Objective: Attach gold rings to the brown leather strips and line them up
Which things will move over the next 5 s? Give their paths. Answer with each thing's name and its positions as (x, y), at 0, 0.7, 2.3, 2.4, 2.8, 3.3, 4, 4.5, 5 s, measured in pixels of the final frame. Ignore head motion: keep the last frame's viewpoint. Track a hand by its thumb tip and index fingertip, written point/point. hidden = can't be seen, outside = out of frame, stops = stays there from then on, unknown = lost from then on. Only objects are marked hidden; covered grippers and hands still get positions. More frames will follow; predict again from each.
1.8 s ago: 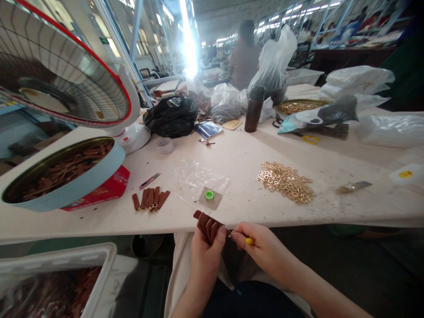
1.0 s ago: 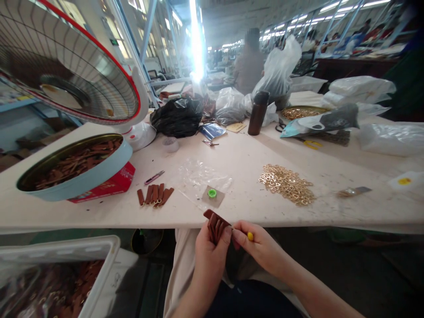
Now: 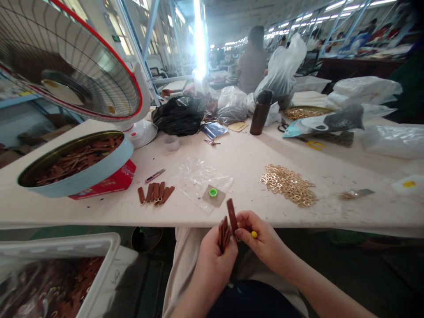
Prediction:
yellow-handled awl: (254, 234) (247, 227) (240, 181) (243, 188) (248, 201) (244, 219) (219, 214) (215, 219) (238, 238)
bunch of brown leather strips: (223, 235) (217, 226) hidden (192, 209) (197, 214) (206, 223) (175, 212) (142, 212) (194, 213)
brown leather strip: (232, 216) (234, 212) hidden (204, 195) (213, 200) (228, 209) (192, 199) (150, 192) hidden
left hand: (233, 237)/(238, 235) (233, 230)/(230, 231) unknown
right hand: (235, 230)/(235, 228) (231, 219)/(235, 231) (237, 170)/(231, 184) (244, 171)/(238, 187) (254, 180)/(246, 201) (225, 212)/(227, 225) (204, 212)/(206, 214) (196, 218)/(201, 227) (224, 231)/(231, 241)

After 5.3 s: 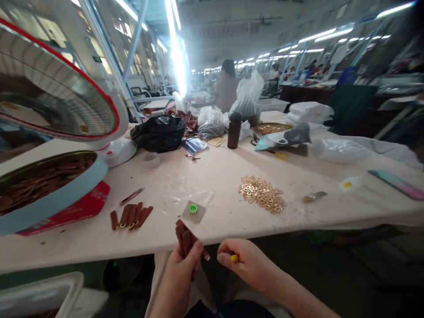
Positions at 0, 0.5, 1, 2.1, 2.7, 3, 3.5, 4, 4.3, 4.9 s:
yellow-handled awl: (234, 258) (264, 209) (262, 215) (233, 246) (230, 244) (231, 249) (232, 254) (230, 251) (228, 255) (223, 259)
bunch of brown leather strips: (185, 239) (188, 237) (194, 241) (197, 249) (217, 274) (203, 262) (190, 256) (186, 248) (185, 248) (188, 251)
brown leather strip: (193, 241) (195, 239) (199, 240) (193, 241) (210, 266) (200, 254) (184, 247) (193, 246) (183, 243) (182, 243)
left hand: (204, 240)/(202, 245) (205, 238)/(201, 248) (209, 241)/(205, 246) (205, 247)/(206, 248) (211, 259)/(215, 257) (202, 258)/(209, 255) (203, 251)/(202, 250) (204, 249)/(201, 254) (202, 245)/(199, 254) (204, 249)/(203, 253)
right hand: (220, 255)/(225, 265) (267, 210)/(261, 209) (261, 216)/(261, 217) (212, 252)/(208, 244) (211, 252)/(208, 244) (211, 255)/(208, 243) (209, 257)/(211, 254) (210, 252)/(216, 256) (210, 249)/(214, 261) (209, 252)/(213, 262)

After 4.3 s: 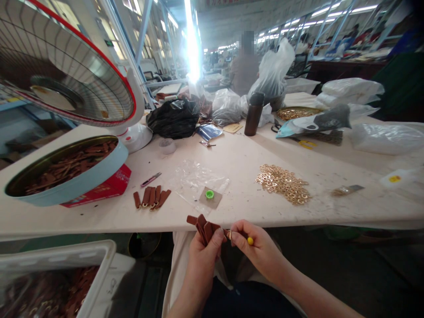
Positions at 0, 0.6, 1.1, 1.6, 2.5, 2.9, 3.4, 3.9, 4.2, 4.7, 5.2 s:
yellow-handled awl: (250, 240) (244, 244) (246, 239) (251, 254) (254, 235) (249, 238) (245, 233) (240, 220) (242, 189) (219, 183) (225, 181)
bunch of brown leather strips: (205, 230) (208, 232) (211, 235) (212, 230) (226, 241) (224, 240) (214, 234) (204, 222) (191, 210) hidden hidden
brown leather strip: (203, 224) (202, 225) (204, 227) (211, 224) (242, 221) (241, 220) (236, 217) (223, 210) (207, 199) hidden hidden
left hand: (222, 228)/(219, 236) (225, 232)/(223, 236) (224, 233)/(225, 230) (225, 234)/(219, 243) (237, 245)/(236, 244) (232, 245)/(232, 247) (230, 237)/(229, 236) (220, 224)/(217, 225) (204, 210)/(203, 213) unknown
right hand: (231, 233)/(234, 244) (229, 236)/(234, 245) (228, 237)/(232, 245) (236, 246)/(229, 246) (235, 233)/(232, 232) (231, 232)/(227, 233) (229, 226)/(223, 230) (230, 208)/(231, 224) (236, 178)/(231, 192) (213, 177)/(213, 187) (218, 175)/(216, 184)

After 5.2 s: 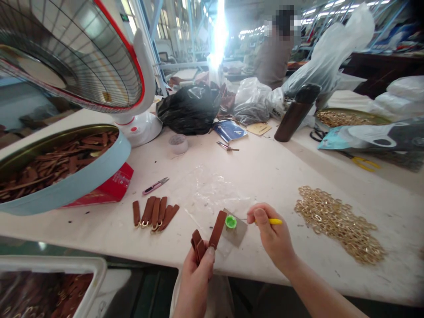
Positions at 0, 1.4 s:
yellow-handled awl: (266, 221) outside
right hand: (256, 210)/(250, 220) outside

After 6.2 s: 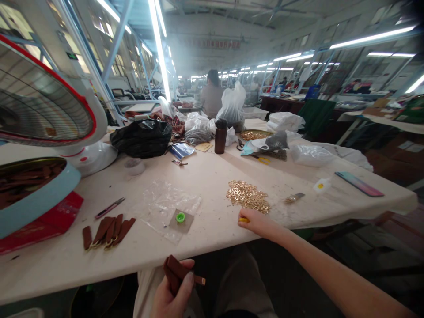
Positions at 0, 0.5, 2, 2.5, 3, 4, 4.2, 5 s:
yellow-handled awl: (244, 220) (228, 251) (222, 265) (221, 267) (223, 268) (221, 273) stops
bunch of brown leather strips: (173, 275) (187, 276) (173, 258) (174, 257) stops
brown leather strip: (185, 271) (194, 262) (178, 273) (178, 273) (178, 269) stops
gold ring: hidden (210, 249) (205, 256) (206, 257) stops
left hand: (194, 268)/(190, 263) (197, 261)/(197, 255) (195, 263)/(194, 265) (196, 263)/(195, 270) stops
right hand: (240, 223)/(241, 224) (209, 253)/(214, 255) (203, 265)/(210, 271) (204, 266)/(211, 273) (205, 266)/(212, 275) (203, 272)/(212, 280) stops

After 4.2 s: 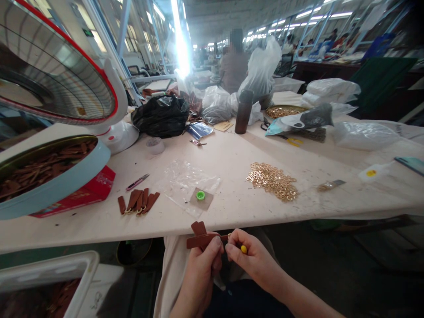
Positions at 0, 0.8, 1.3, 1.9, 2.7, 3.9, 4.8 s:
yellow-handled awl: (243, 249) (243, 249) (243, 248) (244, 235) (271, 192) (263, 205) (245, 218)
bunch of brown leather strips: (199, 229) (198, 228) (198, 227) (200, 224) (192, 215) (191, 225) (195, 209)
brown leather strip: (202, 240) (201, 240) (200, 239) (202, 235) (194, 225) (195, 238) (201, 219)
gold ring: hidden hidden hidden hidden hidden (251, 207) (226, 215)
left hand: (220, 238)/(218, 246) (220, 238)/(218, 244) (219, 236)/(215, 249) (220, 230)/(218, 244) (214, 219)/(211, 225) (216, 234)/(212, 235) (217, 211)/(214, 217)
right hand: (226, 246)/(235, 254) (225, 244)/(234, 256) (224, 245)/(233, 256) (228, 230)/(233, 241) (272, 192)/(266, 191) (252, 207)/(253, 209) (224, 219)/(223, 216)

